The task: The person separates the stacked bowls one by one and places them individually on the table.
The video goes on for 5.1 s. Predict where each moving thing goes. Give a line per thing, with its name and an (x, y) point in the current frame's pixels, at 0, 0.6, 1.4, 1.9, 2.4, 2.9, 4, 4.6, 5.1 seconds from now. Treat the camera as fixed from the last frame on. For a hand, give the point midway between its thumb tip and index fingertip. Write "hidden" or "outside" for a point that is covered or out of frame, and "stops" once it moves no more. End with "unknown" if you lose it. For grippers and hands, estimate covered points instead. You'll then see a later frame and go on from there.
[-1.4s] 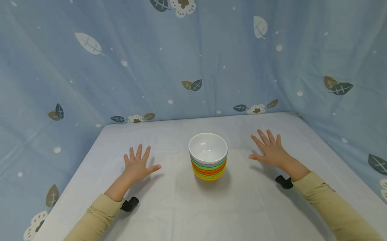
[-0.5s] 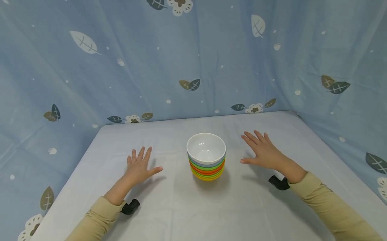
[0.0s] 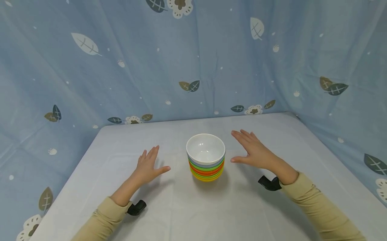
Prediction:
white bowl: (206, 149) (206, 149) (206, 149) (206, 150) (205, 150) (205, 150) (213, 138) (226, 129) (238, 124)
left hand: (161, 158) (175, 156) (190, 158) (195, 156) unknown
right hand: (231, 147) (221, 147) (212, 148) (211, 149) (208, 148) (207, 148) (216, 137) (228, 128) (243, 123)

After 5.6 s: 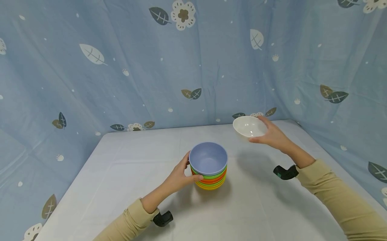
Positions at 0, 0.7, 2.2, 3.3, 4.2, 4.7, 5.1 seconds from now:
white bowl: (249, 128) (257, 128) (263, 136) (265, 137) stops
right hand: (254, 127) (261, 128) (267, 136) (270, 138) (270, 130) (260, 133) (249, 142)

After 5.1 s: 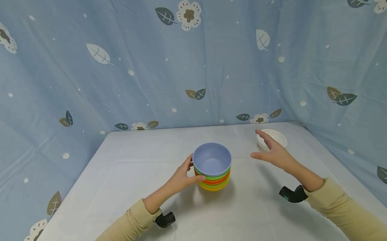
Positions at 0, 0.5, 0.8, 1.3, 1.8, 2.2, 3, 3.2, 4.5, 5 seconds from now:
blue bowl: (212, 159) (212, 159) (212, 159) (212, 159) (212, 160) (212, 159) (216, 148) (217, 144) (227, 129) (227, 131)
right hand: (254, 143) (237, 153) (229, 153) (218, 158) (215, 160) (215, 160) (220, 148) (221, 145) (230, 129) (230, 131)

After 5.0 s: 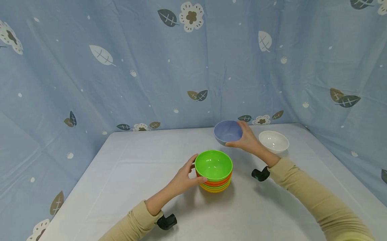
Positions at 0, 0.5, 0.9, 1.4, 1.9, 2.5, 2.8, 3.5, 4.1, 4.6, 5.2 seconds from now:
blue bowl: (229, 133) (228, 136) (228, 139) (229, 141) (229, 142) stops
right hand: (231, 132) (231, 136) (229, 139) (232, 142) (232, 144) (234, 143) (236, 141) (236, 148) (233, 161) (226, 170) (224, 171)

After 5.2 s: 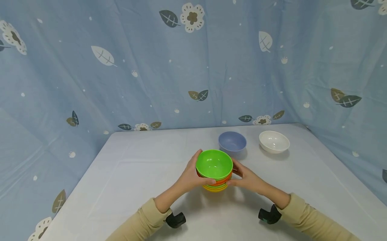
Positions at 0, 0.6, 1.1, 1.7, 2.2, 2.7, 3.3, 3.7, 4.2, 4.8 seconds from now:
green bowl: (214, 165) (214, 165) (212, 162) (204, 150) (198, 143) (192, 139) (188, 140) (187, 142) (187, 145) (186, 145)
left hand: (207, 165) (207, 165) (204, 160) (196, 150) (190, 143) (185, 139) (182, 140) (180, 142) (181, 145) (179, 147)

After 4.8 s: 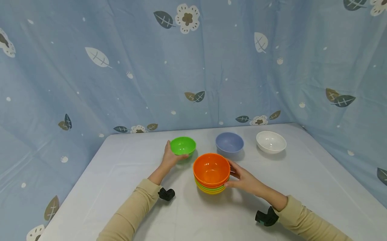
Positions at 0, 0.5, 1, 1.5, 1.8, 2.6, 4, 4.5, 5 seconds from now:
left hand: (176, 148) (176, 149) (175, 150) (172, 148) (172, 149) (180, 158) (203, 167) (205, 169) (206, 169)

